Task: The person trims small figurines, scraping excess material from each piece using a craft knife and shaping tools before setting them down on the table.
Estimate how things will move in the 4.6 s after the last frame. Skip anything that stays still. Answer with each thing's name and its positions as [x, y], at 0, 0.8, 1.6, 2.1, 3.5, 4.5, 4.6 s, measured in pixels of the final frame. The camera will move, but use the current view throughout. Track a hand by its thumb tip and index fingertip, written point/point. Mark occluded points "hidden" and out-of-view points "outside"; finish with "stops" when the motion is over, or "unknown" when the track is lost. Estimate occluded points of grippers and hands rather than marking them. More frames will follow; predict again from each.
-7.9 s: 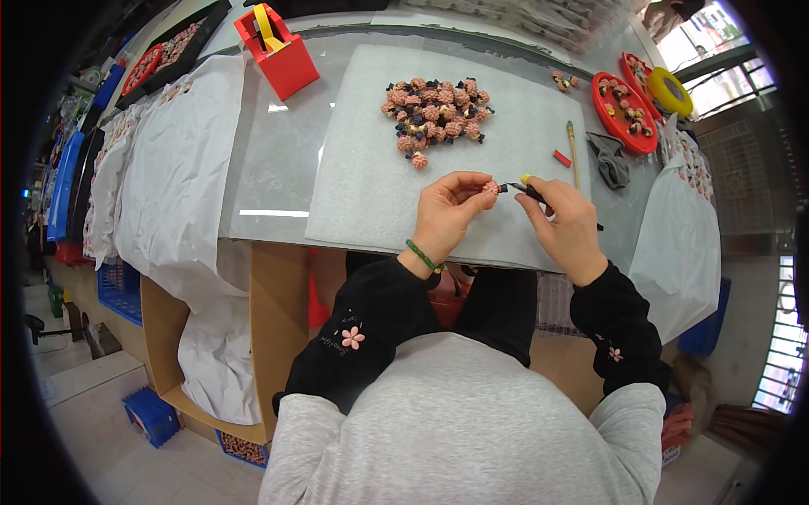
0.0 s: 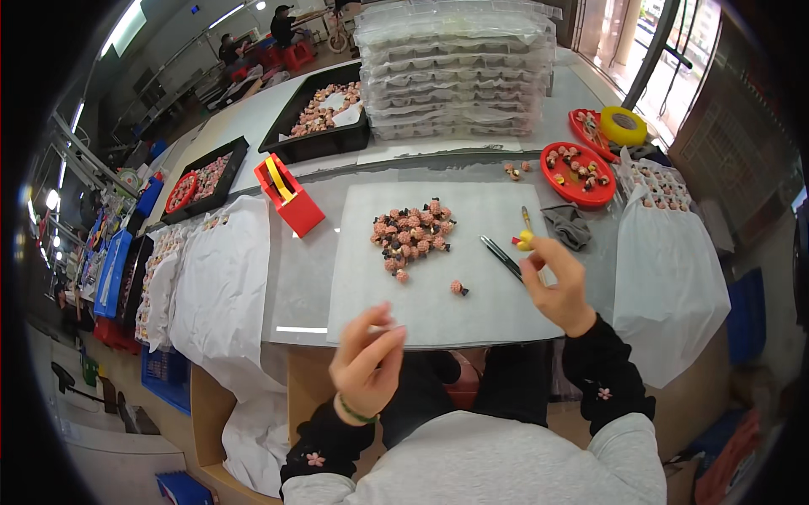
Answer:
small pink and dark figurine: [459, 289] [459, 289] [459, 289] [470, 277] stops
left hand: [393, 369]/[385, 356] [408, 355]/[395, 344] [449, 314]/[459, 294] [467, 284]/[465, 270] [459, 278]/[461, 264] stops
right hand: [539, 264]/[541, 240] [499, 271]/[502, 253] [498, 268]/[502, 250] [495, 271]/[494, 254] [505, 261]/[501, 242] [490, 276]/[489, 266] [489, 276]/[489, 265]

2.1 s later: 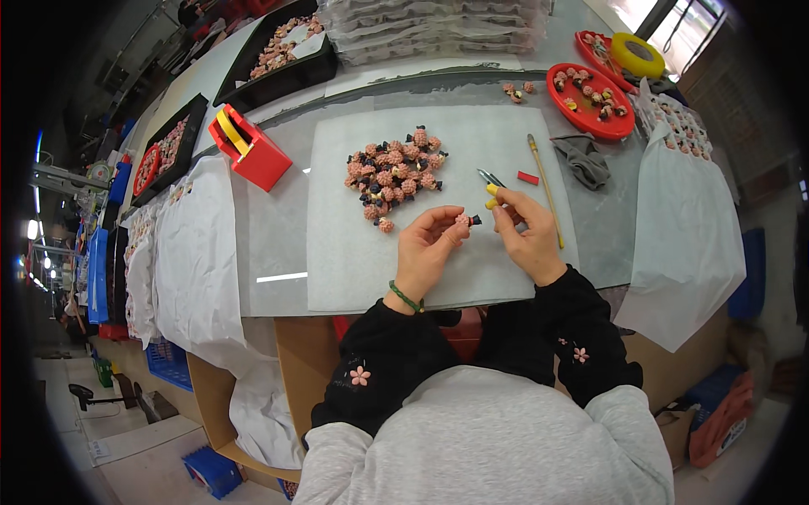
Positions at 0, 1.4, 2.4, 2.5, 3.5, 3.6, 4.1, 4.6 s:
small pink and dark figurine: [466, 221] [459, 214] [460, 217] [460, 218] [458, 215] [456, 214] [456, 218] [449, 214]
black craft knife: [503, 191] [508, 193] [528, 212] [528, 211] [518, 220] stops
wooden-handled brush: [545, 184] [545, 184] [545, 184] [545, 184] [552, 177] [542, 222] [512, 264] [502, 270]
left hand: [463, 229]/[460, 211] [453, 222]/[455, 204] [456, 224]/[459, 205] [456, 225]/[458, 205] [451, 221]/[455, 202] stops
right hand: [497, 212]/[496, 192] [508, 198]/[502, 174] [492, 220]/[491, 208] [491, 219]/[490, 206] [557, 163]/[553, 144] [531, 183]/[528, 170] [481, 240]/[482, 234] [475, 249]/[480, 245]

